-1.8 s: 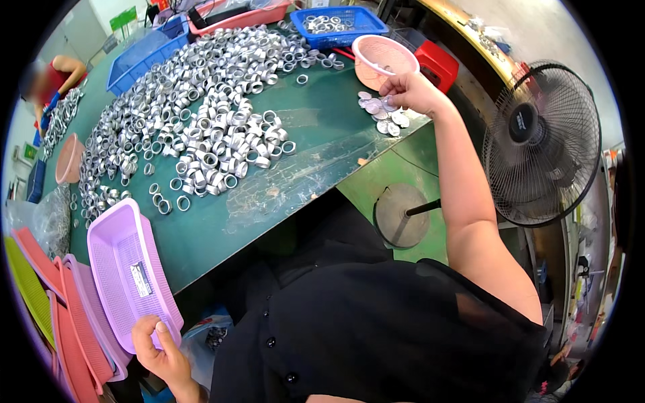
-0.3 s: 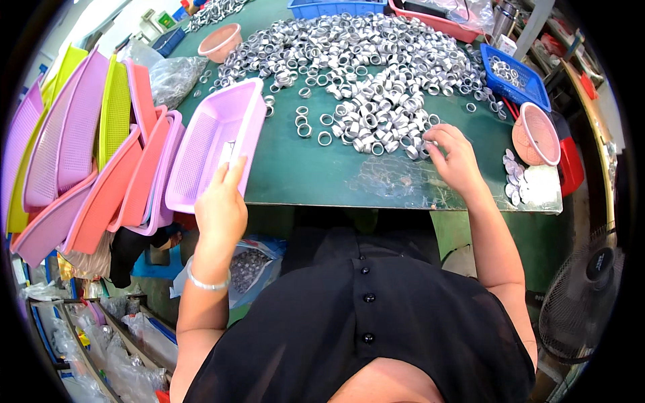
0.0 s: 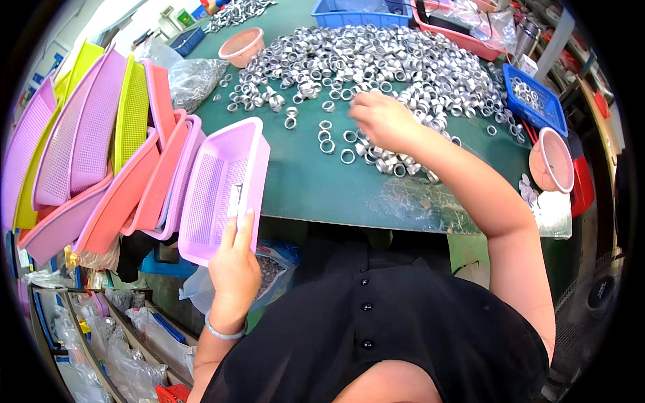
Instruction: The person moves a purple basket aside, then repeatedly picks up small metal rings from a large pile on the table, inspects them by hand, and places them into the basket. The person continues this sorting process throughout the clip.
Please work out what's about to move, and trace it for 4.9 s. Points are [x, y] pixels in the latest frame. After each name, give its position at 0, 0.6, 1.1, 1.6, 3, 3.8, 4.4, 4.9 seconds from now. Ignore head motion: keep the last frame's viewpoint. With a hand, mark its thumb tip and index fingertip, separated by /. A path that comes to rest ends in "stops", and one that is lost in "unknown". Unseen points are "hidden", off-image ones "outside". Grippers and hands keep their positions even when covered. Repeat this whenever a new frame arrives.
purple plastic basket with label: [225, 191] [225, 171] [222, 158] [221, 160] [221, 152] [232, 131] [234, 106] [234, 106]
pile of silver metal rings: [388, 81] [368, 67] [369, 58] [357, 51] [364, 51] [385, 69] [396, 86] [385, 88]
left hand: [241, 244]/[249, 210] [262, 221]/[269, 189] [271, 227]/[268, 192] [267, 225]/[267, 195] [269, 206]/[271, 178] [267, 168]/[266, 140] [341, 82]/[334, 70] [346, 28]/[338, 19]
right hand: [362, 124]/[358, 118] [318, 98]/[316, 95] [230, 105]/[225, 96] [268, 110]/[267, 107] [265, 93]/[259, 91] [320, 116]/[311, 109] [455, 91]/[448, 80] [405, 37]/[394, 30]

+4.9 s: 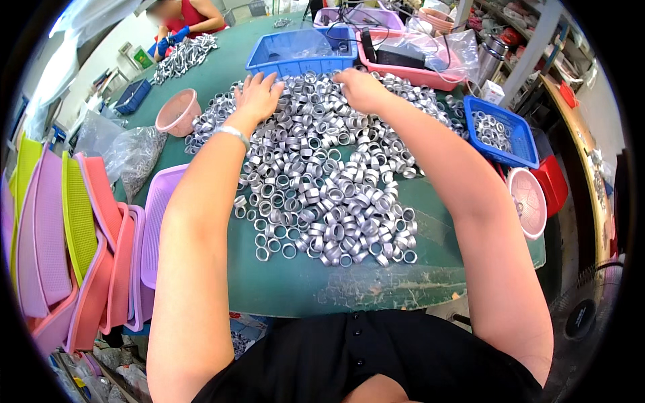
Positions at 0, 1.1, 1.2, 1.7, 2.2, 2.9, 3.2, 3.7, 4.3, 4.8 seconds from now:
pile of silver metal rings: [328, 151] [325, 175] [324, 175] [329, 177] [328, 177] [325, 174] [323, 170] [321, 166] stops
left hand: [280, 86]/[272, 74] [299, 86]/[294, 81] [300, 83]/[284, 87] [299, 86]/[288, 87] [300, 93]/[290, 94] [300, 94]/[291, 93] [295, 97]/[288, 94] [297, 105]/[289, 94] [298, 111]/[289, 102] [301, 122]/[287, 109]
right hand: [345, 88]/[333, 80] [304, 84]/[319, 78] [302, 85]/[315, 78] [306, 88]/[316, 85] [313, 94]/[319, 92] [310, 96]/[318, 92] [309, 99]/[318, 94] [308, 106]/[316, 101] [307, 112]/[313, 101] [311, 120]/[313, 108]

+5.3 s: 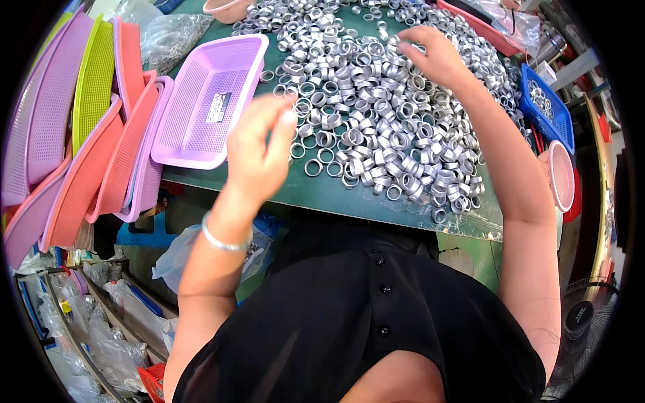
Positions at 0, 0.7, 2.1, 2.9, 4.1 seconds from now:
left hand: [293, 113]/[294, 99] [305, 173]/[300, 153] [300, 178]/[299, 159] [294, 180]/[291, 158] unknown
right hand: [401, 48]/[401, 39] [327, 107]/[319, 106] [540, 87]/[540, 90] [512, 67]/[512, 59] [430, 98]/[414, 92]

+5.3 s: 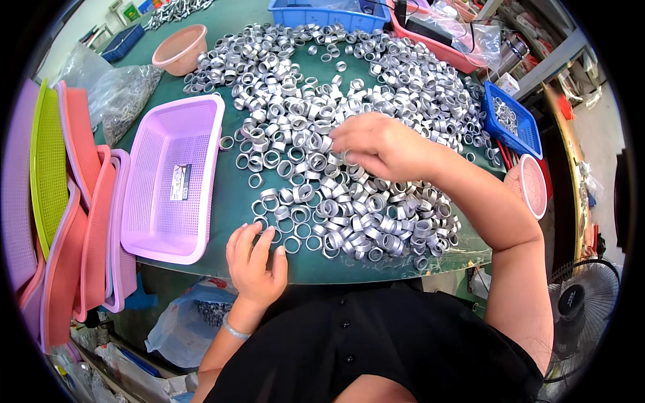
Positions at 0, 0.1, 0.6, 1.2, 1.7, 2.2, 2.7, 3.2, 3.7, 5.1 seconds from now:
pile of silver metal rings: [343, 146] [339, 148] [341, 129] [335, 132] [377, 116] [370, 118] [346, 134] [357, 127] [366, 105] [358, 139]
left hand: [278, 250]/[271, 231] [277, 250]/[272, 230] [281, 251]/[275, 232] [296, 255]/[286, 232] [294, 256]/[284, 235] [293, 256]/[279, 236] [291, 256]/[277, 236] [295, 258]/[283, 237] unknown
right hand: [352, 160]/[339, 149] [352, 149]/[336, 133] [370, 169]/[355, 157] [207, 88]/[199, 87] [198, 100]/[198, 91] [215, 99]/[214, 90] [272, 88]/[273, 78] [246, 74]/[242, 67] [215, 84]/[215, 81] [261, 111]/[250, 109]

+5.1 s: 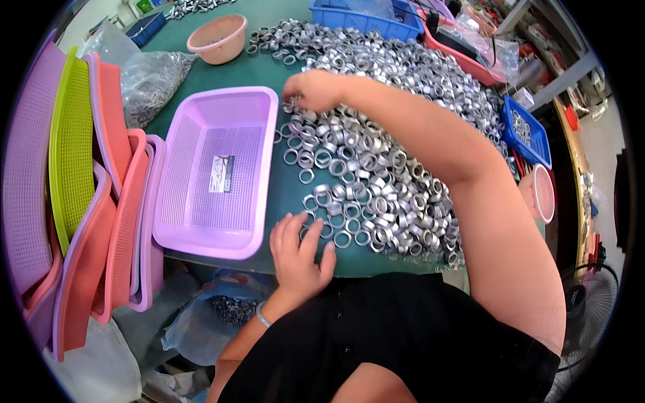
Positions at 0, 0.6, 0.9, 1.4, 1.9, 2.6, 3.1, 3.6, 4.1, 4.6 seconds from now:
small silver metal ring: hidden hidden hidden hidden hidden [435, 238] [430, 247] [424, 253] [423, 253] [427, 249]
small silver metal ring: hidden hidden hidden [446, 253] [446, 250] [449, 254] [449, 260] [459, 253] [470, 251] [444, 254]
left hand: [326, 246]/[319, 223] [324, 237]/[318, 218] [317, 234]/[314, 217] [336, 240]/[341, 223] [418, 247]/[424, 244] [432, 243]/[435, 239] [431, 245]/[428, 248] [421, 252]/[419, 254] [416, 255]/[424, 252] [421, 258]/[423, 240]
right hand: [299, 102]/[287, 99] [420, 150]/[400, 134] [455, 176]/[443, 162] [475, 242]/[478, 235] [441, 258]/[449, 254] [447, 262]/[451, 258] [447, 268]/[453, 265] [458, 263]/[462, 259] [466, 261]/[471, 242] [442, 264]/[457, 231]

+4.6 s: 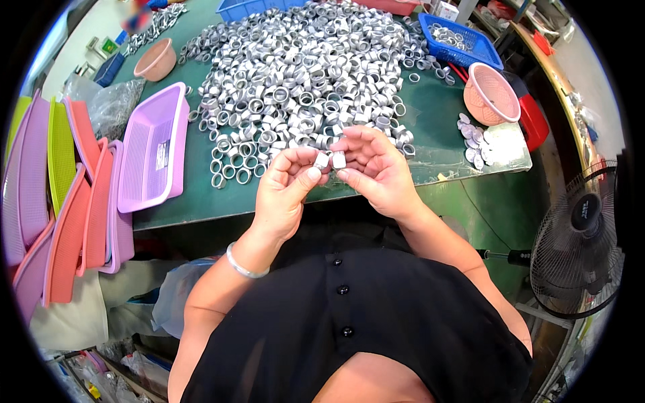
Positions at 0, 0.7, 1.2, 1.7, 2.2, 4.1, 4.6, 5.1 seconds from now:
small silver metal ring: [321, 161] [312, 162] [340, 161] hidden hidden hidden hidden hidden
small silver metal ring: [339, 160] [343, 161] [368, 165] [397, 141] [421, 121] [345, 152] [300, 192] hidden
small silver metal ring: hidden hidden hidden hidden hidden [308, 160] [299, 185] hidden
left hand: [314, 171]/[314, 153] [303, 166]/[313, 149] [322, 164]/[332, 157] [324, 179]/[324, 162] [382, 173]/[389, 162] [289, 150]/[319, 157] [283, 160]/[305, 168] [326, 186]/[317, 177]
right hand: [343, 173]/[345, 131] [346, 173]/[336, 153] [348, 166]/[344, 158] [450, 20]/[449, 22] [420, 130]/[413, 111] [361, 150]/[343, 141] [336, 164]/[328, 140] [341, 175]/[340, 166]

